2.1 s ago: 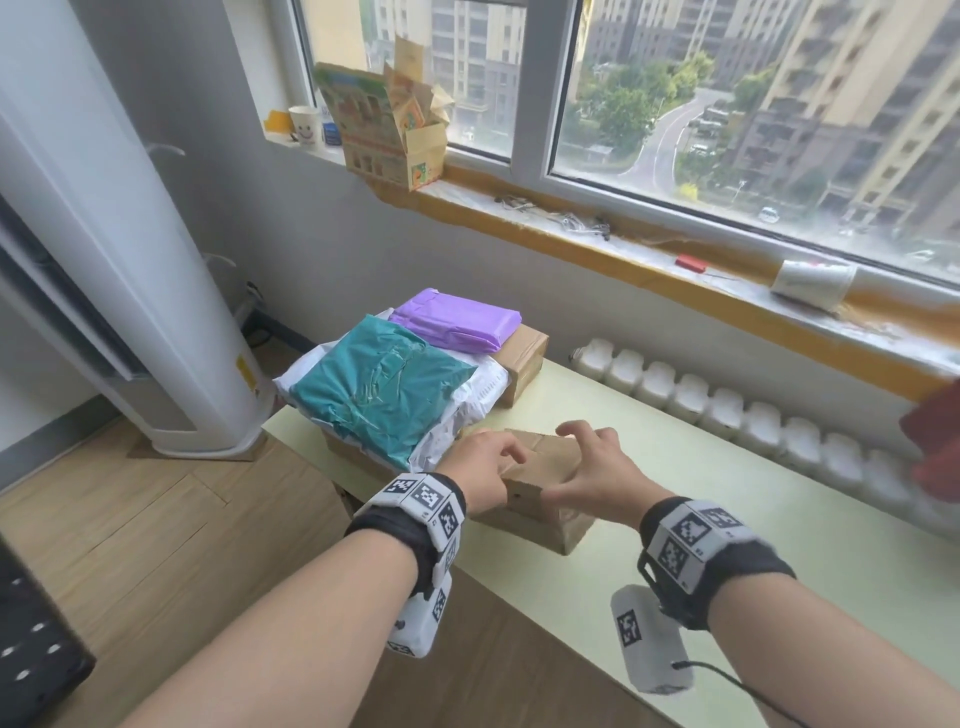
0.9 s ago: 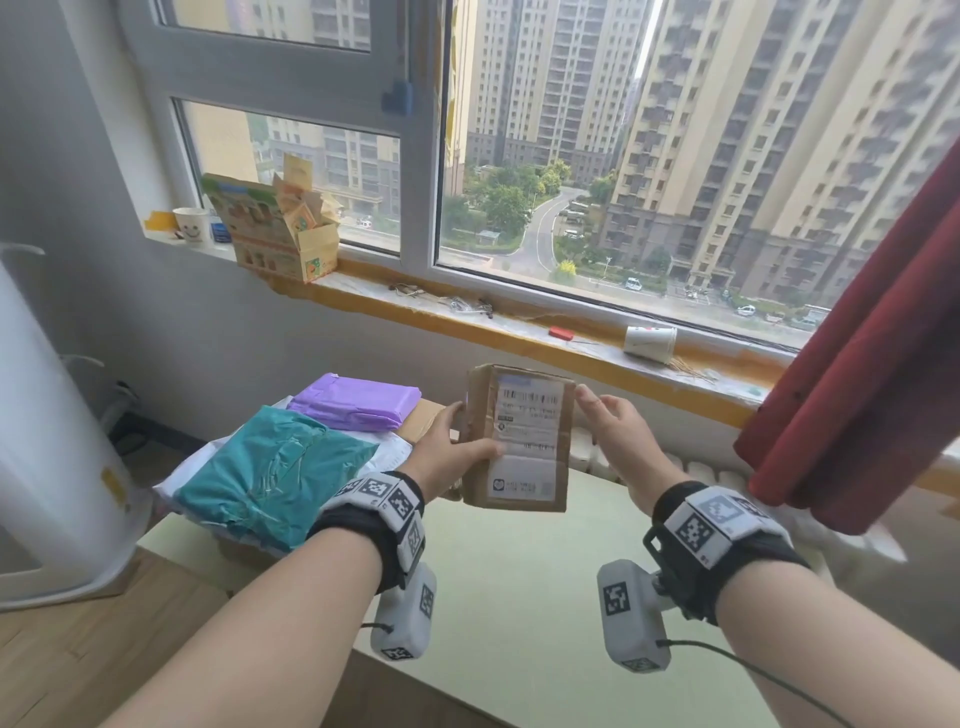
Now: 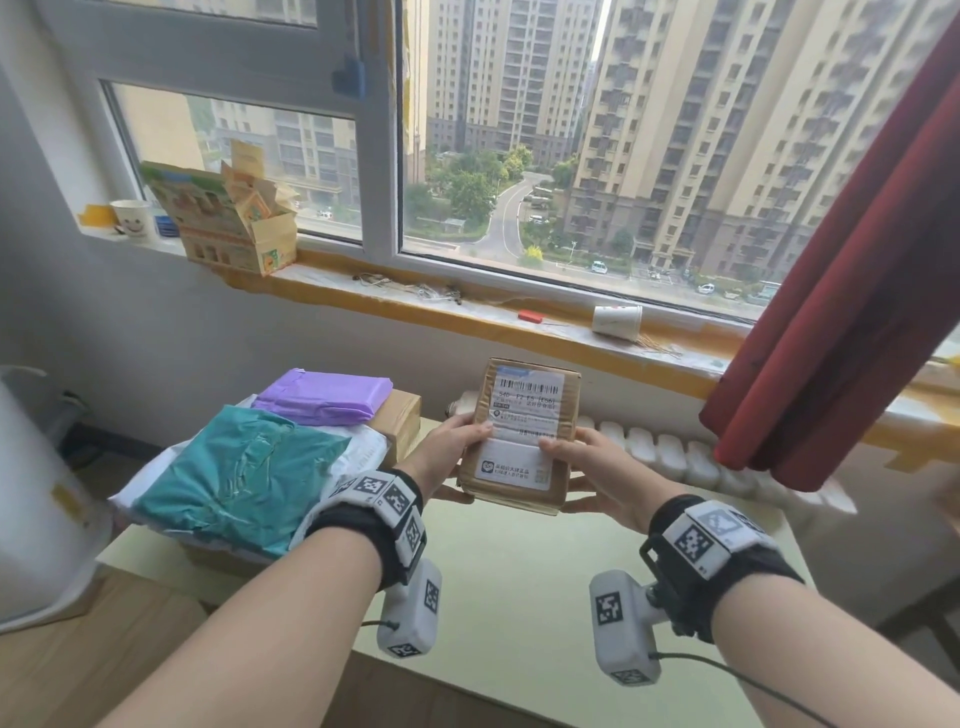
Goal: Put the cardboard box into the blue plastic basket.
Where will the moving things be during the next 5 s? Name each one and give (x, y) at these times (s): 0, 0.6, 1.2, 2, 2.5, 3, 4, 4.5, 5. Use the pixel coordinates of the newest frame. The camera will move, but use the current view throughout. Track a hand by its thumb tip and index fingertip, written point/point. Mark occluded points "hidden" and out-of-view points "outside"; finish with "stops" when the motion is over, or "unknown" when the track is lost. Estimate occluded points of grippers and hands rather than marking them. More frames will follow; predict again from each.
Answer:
small cardboard box with white label: (522, 435) (716, 465) outside outside outside outside outside outside outside
left hand: (490, 424)/(496, 422) (670, 440)/(671, 447) outside outside outside outside outside unknown
right hand: (537, 447)/(540, 442) (723, 475)/(716, 468) outside outside outside outside outside outside outside

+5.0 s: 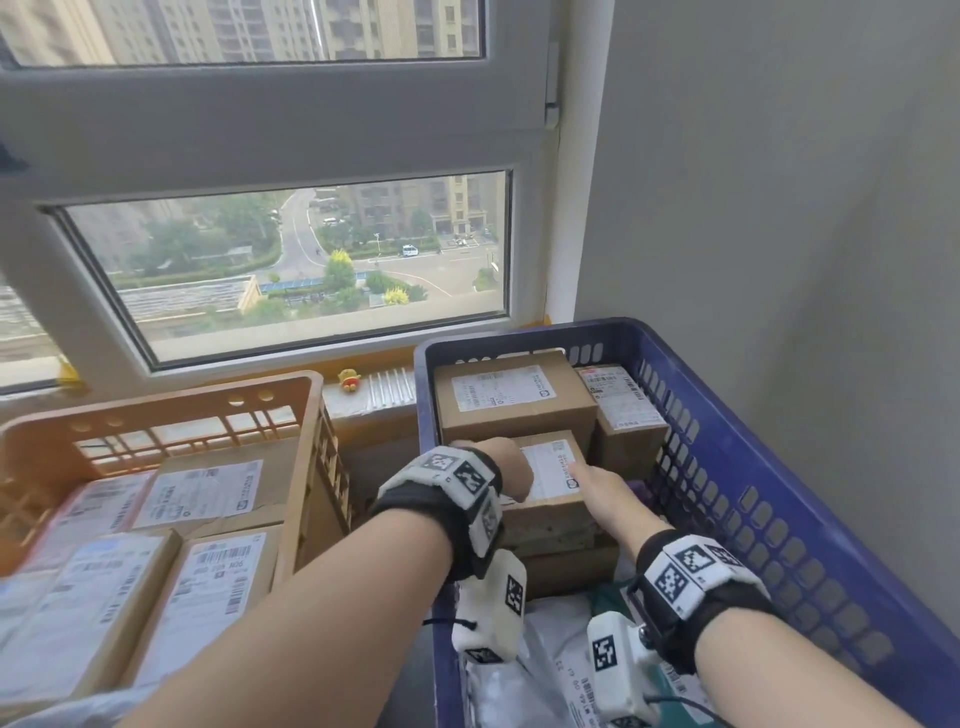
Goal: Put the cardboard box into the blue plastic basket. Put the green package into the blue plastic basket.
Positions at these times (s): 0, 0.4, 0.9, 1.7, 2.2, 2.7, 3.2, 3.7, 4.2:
small cardboard box with white label: (540, 492) (547, 476) (532, 479) (519, 498) hidden hidden hidden hidden hidden
left hand: (504, 489)/(492, 483) (530, 490)/(507, 455) (525, 489)/(503, 462) (459, 409)/(460, 384) (163, 460)/(179, 433) outside unknown
right hand: (568, 461)/(563, 478) (566, 457)/(569, 439) (539, 476)/(542, 439) (516, 399)/(503, 394) (235, 427)/(221, 436) outside unknown

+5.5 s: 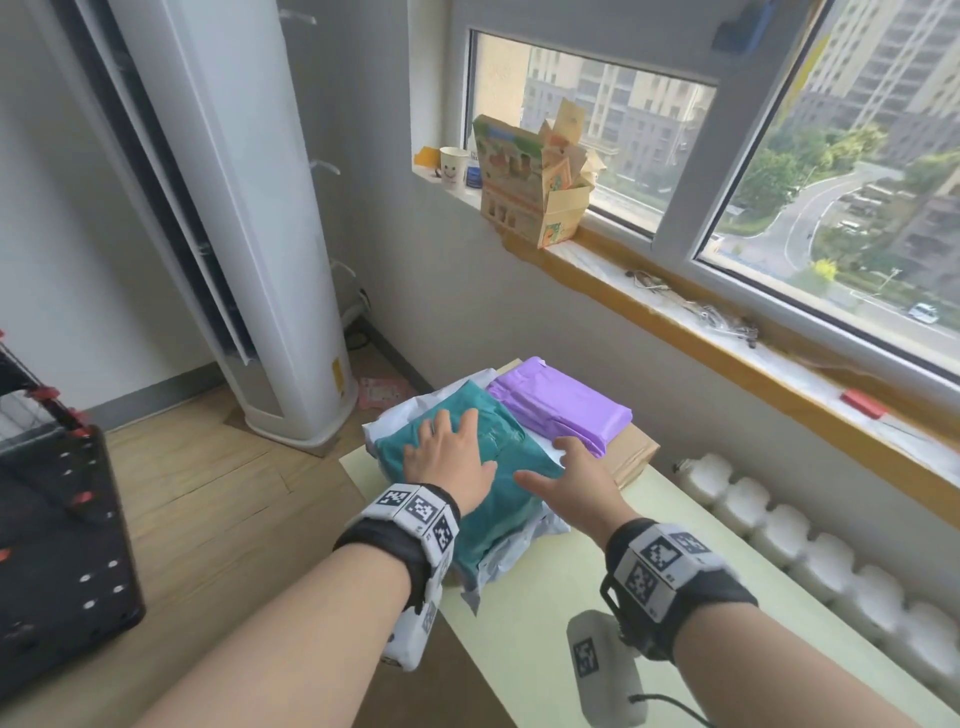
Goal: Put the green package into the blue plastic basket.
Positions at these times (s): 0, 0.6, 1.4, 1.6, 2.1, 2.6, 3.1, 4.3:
green plastic mailer package: (477, 465) (479, 468) (721, 423) (760, 439) (799, 483) (838, 564) outside outside
left hand: (493, 456)/(471, 409) (502, 454)/(477, 416) (740, 359)/(664, 409) (813, 377)/(730, 426) (783, 482)/(741, 444) (807, 542)/(862, 541) (888, 527)/(915, 420) outside
right hand: (516, 469)/(553, 438) (518, 494)/(525, 486) (759, 485)/(780, 466) (819, 510)/(834, 515) (893, 516)/(903, 506) (903, 587)/(872, 522) outside outside

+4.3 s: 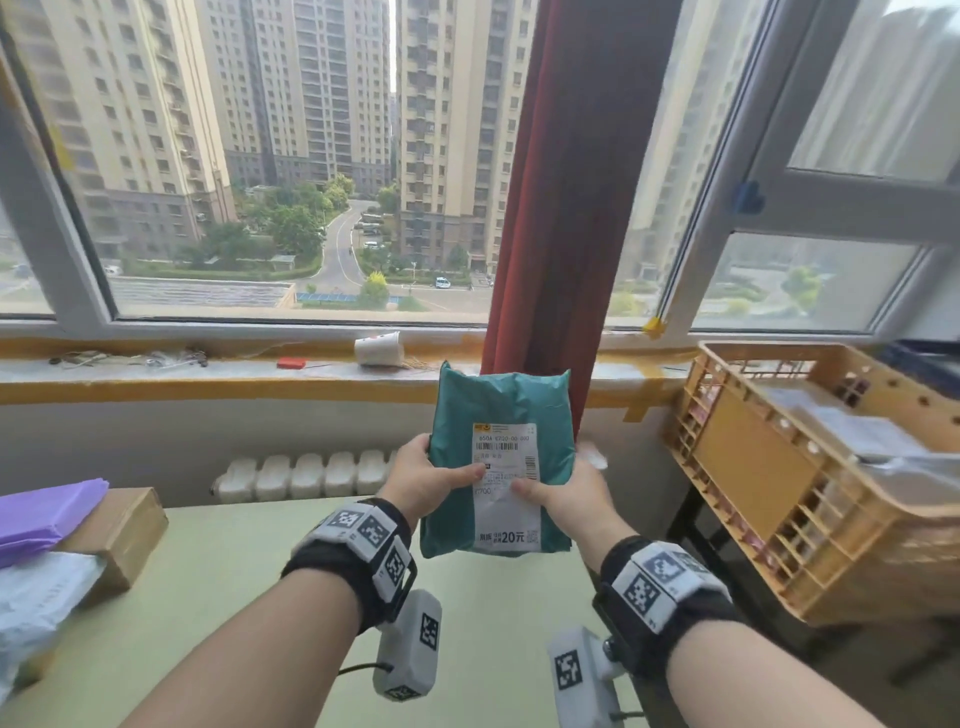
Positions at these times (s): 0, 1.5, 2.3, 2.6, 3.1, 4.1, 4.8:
green plastic mailer package: (501, 461) outside outside outside outside outside outside
left hand: (487, 470)/(463, 449) outside outside outside outside outside outside
right hand: (510, 480)/(529, 460) outside outside outside outside outside outside

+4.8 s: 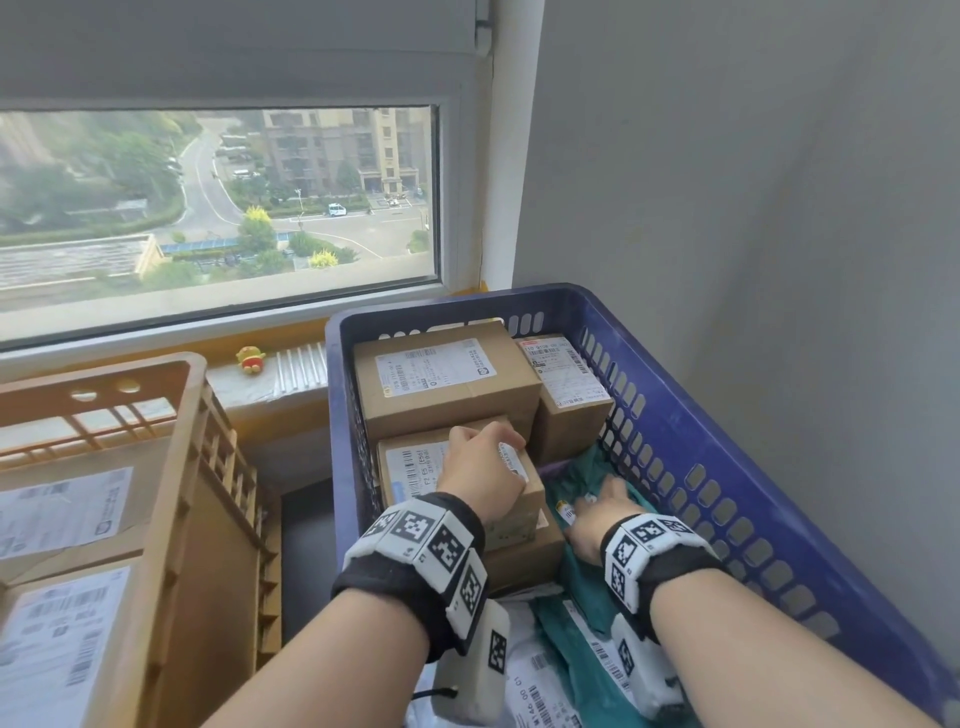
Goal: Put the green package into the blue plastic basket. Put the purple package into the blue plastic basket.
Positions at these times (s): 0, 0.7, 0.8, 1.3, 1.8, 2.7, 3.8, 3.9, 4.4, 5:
green plastic mailer package: (588, 518) (596, 553) (596, 553) (596, 553) hidden hidden hidden hidden hidden hidden
left hand: (516, 471)/(525, 440) (507, 478)/(522, 447) (507, 472)/(520, 444) (455, 440)/(464, 432) outside unknown
right hand: (594, 520)/(593, 496) (589, 495)/(604, 495) (580, 481)/(593, 488) (532, 433)/(546, 449) (77, 502)/(138, 511) unknown

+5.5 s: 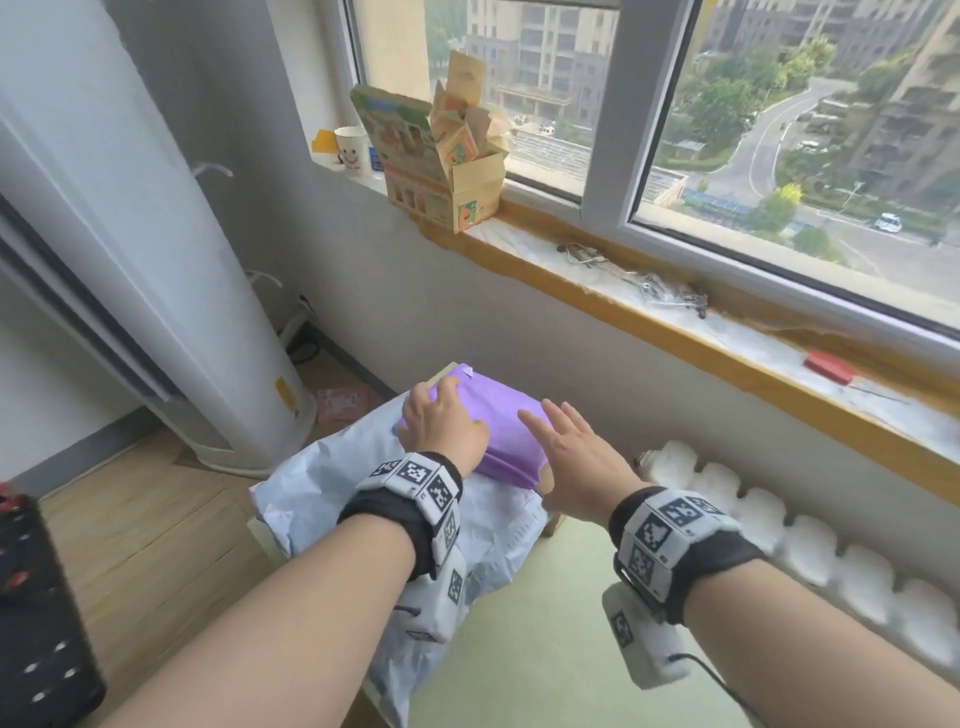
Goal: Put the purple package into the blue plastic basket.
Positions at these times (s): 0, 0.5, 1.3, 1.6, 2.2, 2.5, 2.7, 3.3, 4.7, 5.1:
purple plastic mailer package: (492, 423) (494, 426) (509, 389) (572, 370) (640, 450) (644, 497) (686, 568) outside hidden hidden
left hand: (471, 420)/(457, 380) (461, 439)/(443, 407) (451, 411)/(429, 352) (523, 390)/(460, 332) (600, 403)/(572, 326) (674, 464)/(680, 413) (730, 530)/(735, 464) outside unknown
right hand: (550, 489)/(524, 407) (541, 486)/(520, 446) (589, 404)/(585, 401) (685, 402)/(670, 384) (768, 485)/(851, 419) (674, 472)/(684, 361) (751, 523)/(749, 445) outside unknown

